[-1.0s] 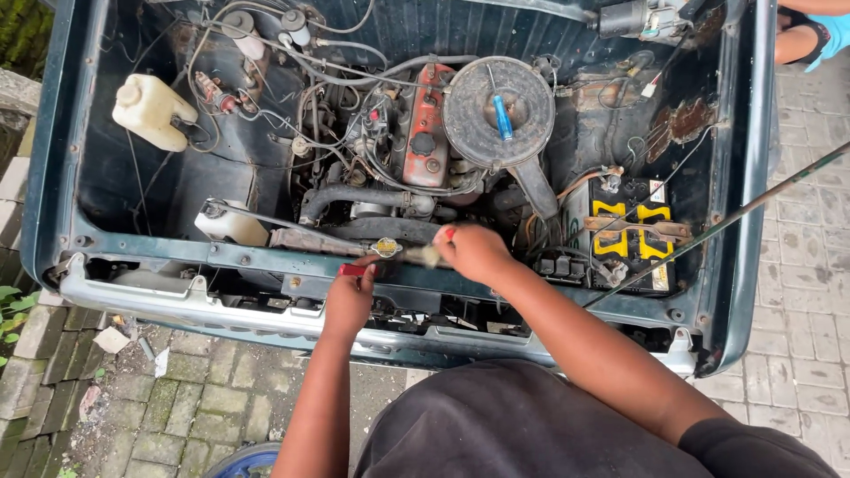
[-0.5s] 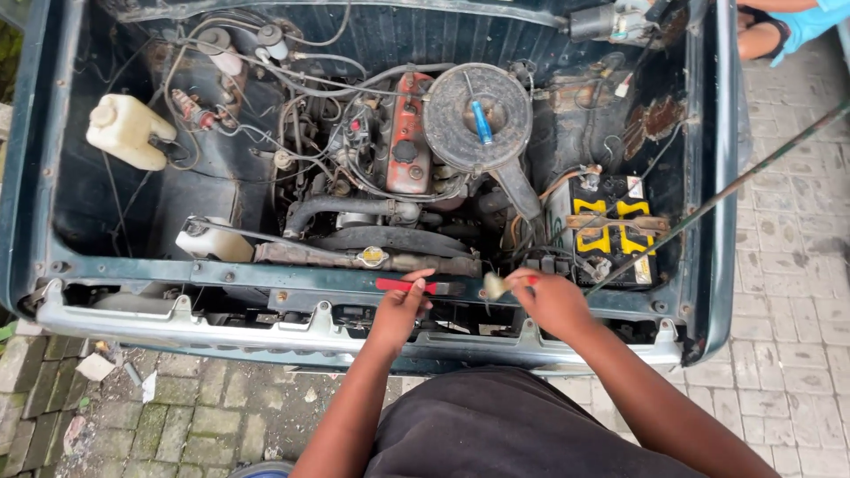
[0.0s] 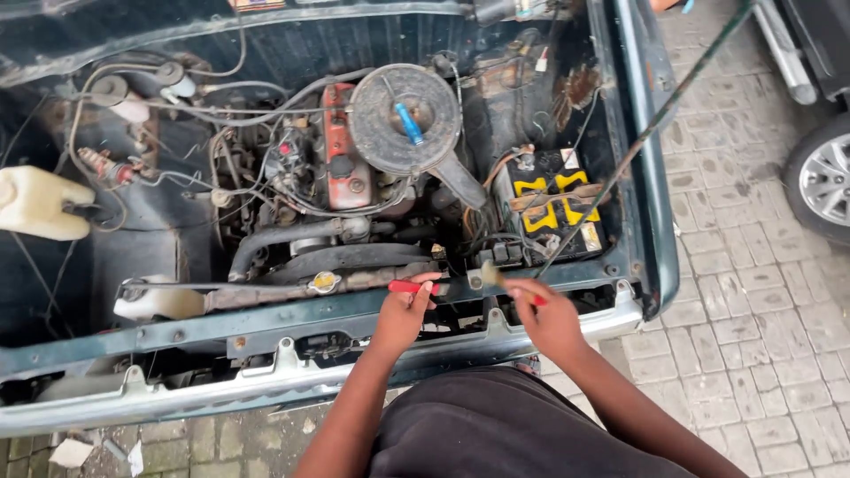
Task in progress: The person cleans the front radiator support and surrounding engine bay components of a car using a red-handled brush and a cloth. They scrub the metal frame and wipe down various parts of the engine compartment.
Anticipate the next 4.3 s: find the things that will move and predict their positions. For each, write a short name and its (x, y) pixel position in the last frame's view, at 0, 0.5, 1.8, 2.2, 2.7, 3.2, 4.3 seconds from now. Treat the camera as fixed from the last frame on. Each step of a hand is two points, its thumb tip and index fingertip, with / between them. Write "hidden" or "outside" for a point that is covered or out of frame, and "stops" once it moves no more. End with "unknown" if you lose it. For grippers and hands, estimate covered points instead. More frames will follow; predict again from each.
red-handled brush with pale bristles: (515, 288) (523, 319) (572, 309) (638, 306) (657, 273) (651, 179) (599, 230)
red-handled brush with dark head: (425, 288) (460, 308) (494, 309) (526, 311) (588, 270) (576, 278) (489, 254)
left hand: (426, 286)/(438, 277) (467, 305)/(480, 300) (506, 309)/(513, 305) (535, 311)/(547, 308) (591, 268)/(603, 263) (579, 277)/(588, 275) (498, 253)/(507, 248)
right hand: (516, 296)/(506, 286) (527, 321)/(515, 321) (577, 315)/(559, 308) (640, 307)/(630, 307) (649, 279)/(648, 273) (648, 184)/(642, 176) (587, 230)/(597, 247)

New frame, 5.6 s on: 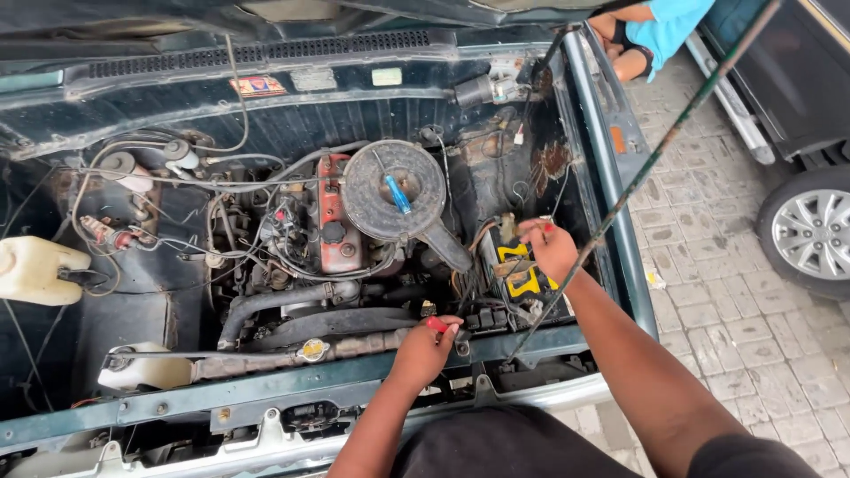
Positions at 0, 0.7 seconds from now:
red-handled brush with dark head: (442, 328) (409, 315)
left hand: (455, 327)/(457, 334) (416, 312)/(423, 311)
right hand: (536, 225)/(522, 233) (514, 227)/(512, 223)

